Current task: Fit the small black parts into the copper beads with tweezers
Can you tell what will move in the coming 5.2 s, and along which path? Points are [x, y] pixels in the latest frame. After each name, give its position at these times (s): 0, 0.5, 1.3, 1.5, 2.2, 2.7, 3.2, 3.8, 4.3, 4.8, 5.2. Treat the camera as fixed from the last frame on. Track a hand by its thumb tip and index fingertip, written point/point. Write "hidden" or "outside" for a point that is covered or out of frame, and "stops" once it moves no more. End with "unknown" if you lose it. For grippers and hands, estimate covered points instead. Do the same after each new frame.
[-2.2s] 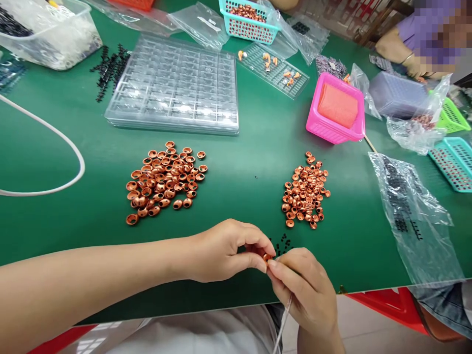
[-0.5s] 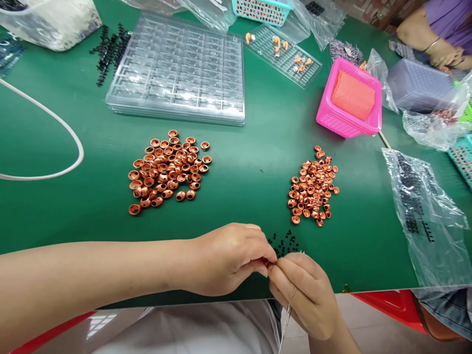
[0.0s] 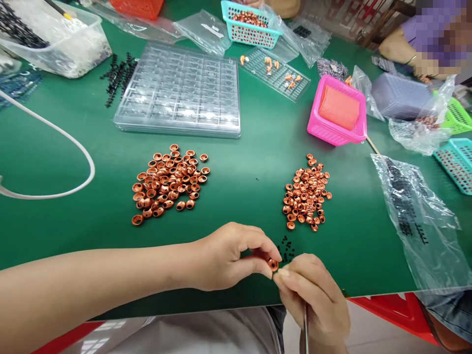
metal tweezers: [306, 323] [333, 313] [330, 310] [330, 310] [343, 304] [374, 279] [366, 278] [355, 270] [329, 278] [328, 270] [327, 273]
copper bead: [273, 265] [270, 262] [270, 264] [270, 265] [270, 266] [238, 230] [214, 203] stops
copper bead: hidden hidden hidden hidden hidden hidden [292, 226] [274, 234] [257, 241] stops
left hand: [273, 269]/[278, 270] [272, 272]/[275, 265] [271, 276]/[274, 266] [271, 277]/[273, 266] [271, 274]/[273, 268] [217, 207]/[221, 207] [288, 232]/[288, 229] [269, 235]/[269, 243] [255, 240]/[262, 246] [256, 246]/[260, 245] [258, 241]/[262, 242]
right hand: [284, 278]/[281, 275] [311, 266]/[314, 266] [307, 265]/[309, 263] [306, 266]/[309, 264] [313, 259]/[322, 250] [363, 265]/[341, 247] [379, 280]/[344, 257] [329, 257]/[334, 254] [299, 262]/[300, 255] [301, 257]/[309, 255] [299, 262]/[307, 259]

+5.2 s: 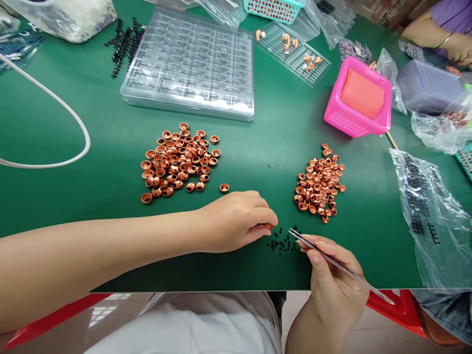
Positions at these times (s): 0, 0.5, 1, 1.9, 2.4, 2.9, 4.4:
metal tweezers: [341, 265] [329, 272] [325, 274] [323, 274] [335, 277] [334, 289] [332, 294]
copper bead: [268, 226] [271, 224] [270, 222] [269, 223] [273, 228] [278, 239] [277, 240]
left hand: [269, 229]/[272, 230] [269, 227]/[274, 229] [266, 226]/[273, 227] [266, 226]/[272, 229] [271, 232]/[276, 235] [277, 244]/[282, 245] [277, 244]/[282, 245]
right hand: [311, 252]/[319, 250] [294, 256]/[297, 254] [291, 259]/[293, 258] [291, 258]/[293, 255] [300, 258]/[305, 259] [299, 261]/[305, 263] [296, 262]/[300, 265]

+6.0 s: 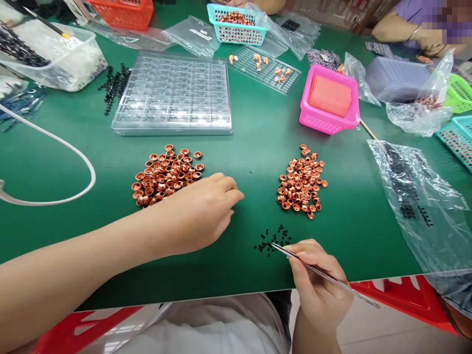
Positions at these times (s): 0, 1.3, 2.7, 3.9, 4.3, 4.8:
metal tweezers: [325, 275] [321, 265] [311, 270] [318, 275] [315, 275] [314, 278]
copper bead: hidden hidden [255, 228] [261, 241] stops
left hand: [237, 210]/[246, 209] [249, 229]/[252, 236] [250, 232]/[256, 234] [256, 242]/[263, 245] stops
right hand: [294, 260]/[302, 258] [290, 255]/[295, 253] [280, 260]/[280, 258] [286, 258]/[289, 257] [283, 258]/[284, 257] [281, 259]/[282, 258]

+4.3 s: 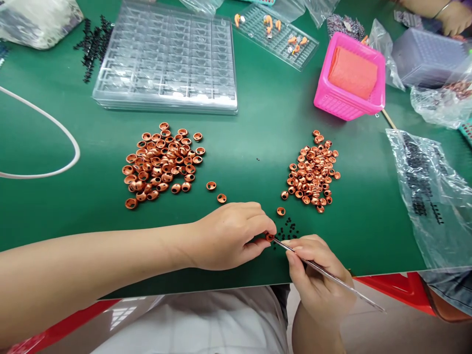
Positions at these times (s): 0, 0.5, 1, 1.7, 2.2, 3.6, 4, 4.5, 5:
metal tweezers: [329, 275] [328, 278] [327, 281] [326, 284] [325, 283] [349, 277] [347, 277] [340, 285] [335, 290]
left hand: [266, 238]/[272, 240] [266, 237]/[271, 241] [268, 236]/[272, 241] [268, 236]/[273, 241] [269, 238]/[272, 240] [274, 247]/[276, 244] stops
right hand: [291, 254]/[295, 254] [289, 255]/[293, 255] [287, 255]/[291, 256] [287, 256]/[291, 258] [288, 256]/[290, 257] [311, 258]/[324, 262] [310, 259]/[321, 261] [300, 260]/[309, 263] [292, 261]/[298, 262]

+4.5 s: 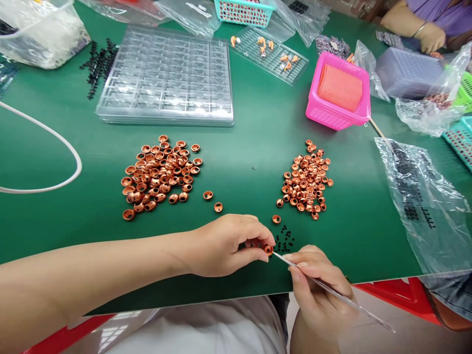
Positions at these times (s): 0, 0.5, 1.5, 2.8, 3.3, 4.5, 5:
metal tweezers: [333, 292] [329, 297] [323, 297] [339, 287] [338, 287] [343, 285] [344, 279]
copper bead: [268, 249] [268, 248] [265, 250] hidden [205, 204] stops
copper bead: [277, 219] [277, 219] [277, 219] [277, 219] [277, 219] [276, 216] [266, 232]
left hand: [269, 256]/[272, 255] [267, 254]/[273, 254] [265, 249]/[269, 254] [241, 217]/[246, 213] [275, 223]/[277, 216] [274, 221]/[277, 220] [262, 236]/[268, 236]
right hand: [295, 268]/[303, 270] [288, 269]/[293, 270] [284, 269]/[286, 270] [300, 265]/[311, 267] [300, 267]/[312, 268] [306, 263]/[317, 267] [309, 259]/[316, 260]

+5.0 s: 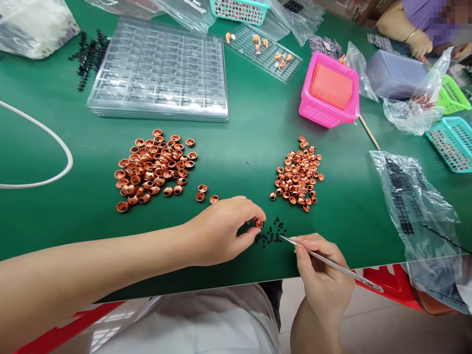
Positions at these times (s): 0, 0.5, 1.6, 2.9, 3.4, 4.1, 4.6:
metal tweezers: [331, 264] [326, 264] [330, 272] [308, 275] stops
copper bead: [259, 223] [259, 221] [260, 224] [260, 230] [261, 230] stops
right hand: [300, 248]/[305, 248] [294, 248]/[297, 247] [296, 250]/[301, 251] [275, 249]/[276, 247] stops

